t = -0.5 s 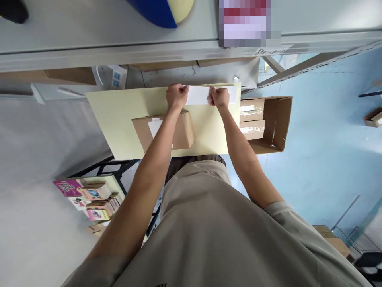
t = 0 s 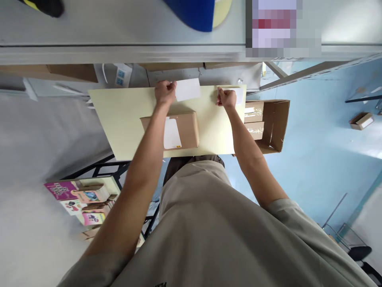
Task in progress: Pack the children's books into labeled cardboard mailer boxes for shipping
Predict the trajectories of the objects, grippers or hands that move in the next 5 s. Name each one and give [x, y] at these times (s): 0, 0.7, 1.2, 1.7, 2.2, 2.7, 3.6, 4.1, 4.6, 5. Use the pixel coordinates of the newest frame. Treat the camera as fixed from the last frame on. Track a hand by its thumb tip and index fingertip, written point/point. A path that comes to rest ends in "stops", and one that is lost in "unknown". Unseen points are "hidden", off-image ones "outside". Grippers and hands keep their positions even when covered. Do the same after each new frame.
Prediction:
white shipping label: [187, 89] [165, 141] [132, 160] [89, 179] [55, 190] [41, 182] [85, 152] [65, 170] [119, 160] [145, 157]
left hand: [185, 80]/[177, 89] [143, 141]/[153, 139] [99, 165]/[112, 164] [64, 171]/[86, 170] [22, 197]/[52, 186] outside/[31, 186] [92, 144]/[89, 146] [25, 113]/[42, 117] [44, 116]/[51, 122] [127, 169]/[137, 161]
right hand: [213, 84]/[218, 97] [171, 137]/[186, 138] [132, 168]/[156, 160] [99, 194]/[85, 193] [65, 202]/[73, 190] [64, 182]/[67, 177] [41, 173]/[67, 171] [52, 181]/[91, 174] [117, 167]/[132, 164] [143, 171]/[143, 168]

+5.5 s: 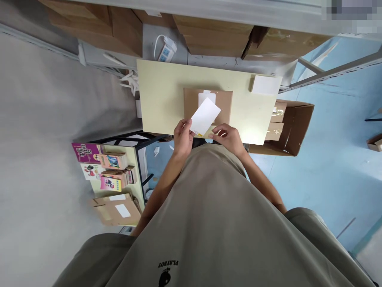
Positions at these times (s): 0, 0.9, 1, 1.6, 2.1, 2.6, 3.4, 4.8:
white shipping label: [205, 116] [211, 100] [214, 103] [204, 115] [206, 111] [207, 106] stops
left hand: [192, 117]/[189, 124] [201, 107]/[196, 111] [201, 109]/[198, 111] [194, 111]/[188, 102] [199, 110]/[196, 116] [200, 105]/[198, 109] [200, 109]/[199, 112] [207, 111]/[207, 99]
right hand: [207, 132]/[213, 133] [222, 100]/[223, 98] [225, 103]/[223, 98] [212, 117]/[215, 121] [212, 111]/[218, 119] [210, 104]/[216, 109] [215, 109]/[215, 112] [209, 118]/[205, 112]

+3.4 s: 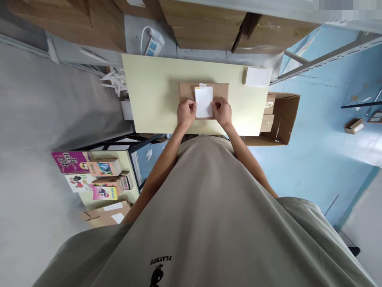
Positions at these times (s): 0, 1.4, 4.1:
small brown cardboard mailer box: [204, 100] [204, 100] [272, 157]
left hand: [195, 103]/[195, 107] [204, 105]/[202, 93] [254, 155]/[248, 154]
right hand: [211, 102]/[211, 106] [206, 112]/[201, 106] [282, 162]/[274, 153]

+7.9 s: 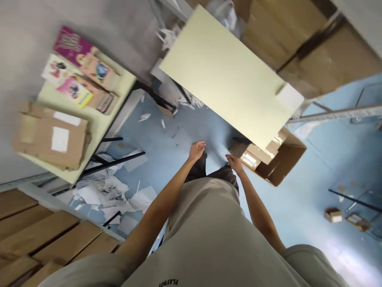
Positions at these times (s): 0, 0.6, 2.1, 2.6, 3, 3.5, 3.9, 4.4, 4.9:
purple children's book: [74, 46] [74, 46] [74, 46] [74, 46] [78, 50] [59, 39] [16, 88] [54, 121] outside
white children's book: [57, 70] [57, 70] [59, 77] [71, 82] [59, 79] [55, 75] stops
left hand: [204, 148]/[206, 144] [116, 129]/[111, 119] [66, 96]/[67, 98] unknown
right hand: [224, 154]/[224, 158] [121, 110]/[133, 112] [57, 66]/[64, 69] [70, 78]/[75, 76] [77, 60]/[79, 41] [59, 33]/[68, 32] outside/[31, 81] [50, 116]/[62, 116] outside/[35, 81]

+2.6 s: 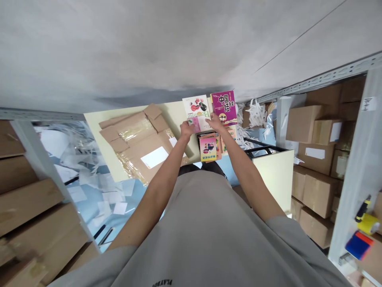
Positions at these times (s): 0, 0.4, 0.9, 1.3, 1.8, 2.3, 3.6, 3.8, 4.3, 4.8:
purple children's book: [224, 106] [224, 108] [225, 101] [190, 131] [176, 147] [215, 149] [308, 210] [311, 214] [308, 218] [308, 213]
right hand: [205, 119]/[205, 115] [218, 113]/[230, 105] [232, 105]/[235, 107] [200, 139]/[206, 139] [182, 150]/[186, 151] [222, 166]/[223, 165] [308, 219]/[302, 209] [311, 217]/[299, 206] [314, 228]/[302, 215] [307, 218]/[296, 204]

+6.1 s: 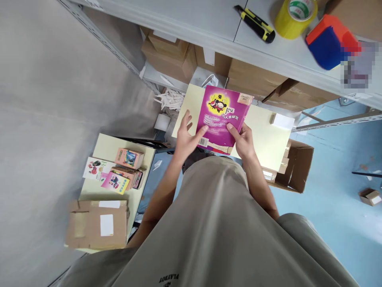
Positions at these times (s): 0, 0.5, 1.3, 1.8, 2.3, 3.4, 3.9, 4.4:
purple children's book: [223, 120] [215, 121] [222, 123] [218, 138] [218, 131] [238, 117] [209, 111] [197, 123]
left hand: [210, 128]/[201, 114] [208, 128]/[207, 128] [210, 130]/[207, 125] [200, 132]/[199, 129] [197, 132]/[197, 126] [233, 146]/[243, 136] [201, 114]/[200, 112] [194, 132]/[192, 131]
right hand: [228, 123]/[224, 121] [227, 123]/[226, 115] [233, 130]/[227, 126] [231, 139]/[227, 131] [236, 131]/[228, 124] [212, 121]/[212, 124] [209, 121]/[213, 121] [203, 127]/[203, 128]

